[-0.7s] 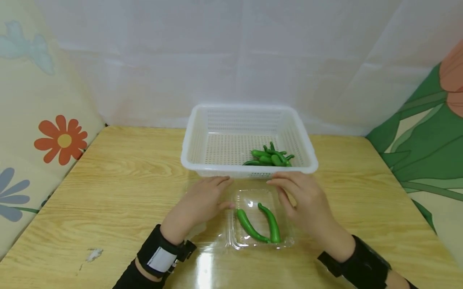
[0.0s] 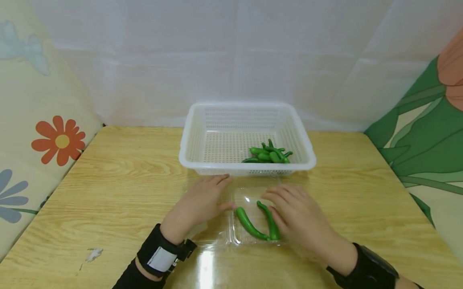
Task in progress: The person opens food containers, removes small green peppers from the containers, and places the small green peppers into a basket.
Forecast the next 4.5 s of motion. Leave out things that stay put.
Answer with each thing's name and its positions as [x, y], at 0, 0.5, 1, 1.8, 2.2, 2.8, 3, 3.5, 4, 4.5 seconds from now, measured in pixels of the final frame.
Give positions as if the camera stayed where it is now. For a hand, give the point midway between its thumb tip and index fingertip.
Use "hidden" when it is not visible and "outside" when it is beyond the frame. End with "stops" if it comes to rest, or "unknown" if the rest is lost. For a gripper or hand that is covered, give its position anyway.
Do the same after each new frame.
small green pepper: [271, 218] [271, 218] [267, 215] [260, 214] [257, 210] [258, 204] [260, 201] [263, 196] [271, 193] [278, 182]
right hand: [274, 202] [272, 210] [271, 213] [266, 212] [264, 208] [261, 203] [261, 200] [263, 193] [268, 185] [276, 174]

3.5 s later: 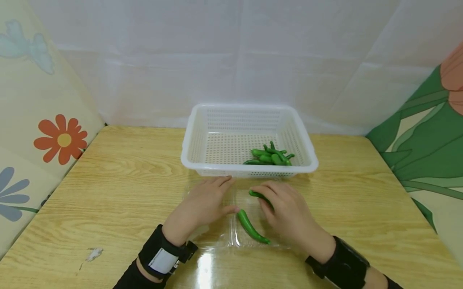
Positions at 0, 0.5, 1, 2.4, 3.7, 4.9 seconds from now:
small green pepper: [264, 198] [272, 196] [280, 184] [285, 158] [279, 155] [281, 156]
right hand: [265, 195] [269, 187] [278, 176] [296, 158] [297, 164] [272, 190]

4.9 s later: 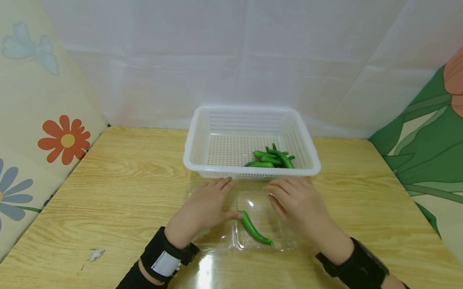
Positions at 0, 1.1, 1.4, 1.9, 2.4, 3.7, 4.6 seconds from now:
small green pepper: [253, 231] [253, 231] [251, 228] [250, 229] [250, 225] [255, 191] [270, 161]
right hand: [275, 192] [257, 225] [255, 227] [251, 228] [256, 223] [265, 190] [285, 162]

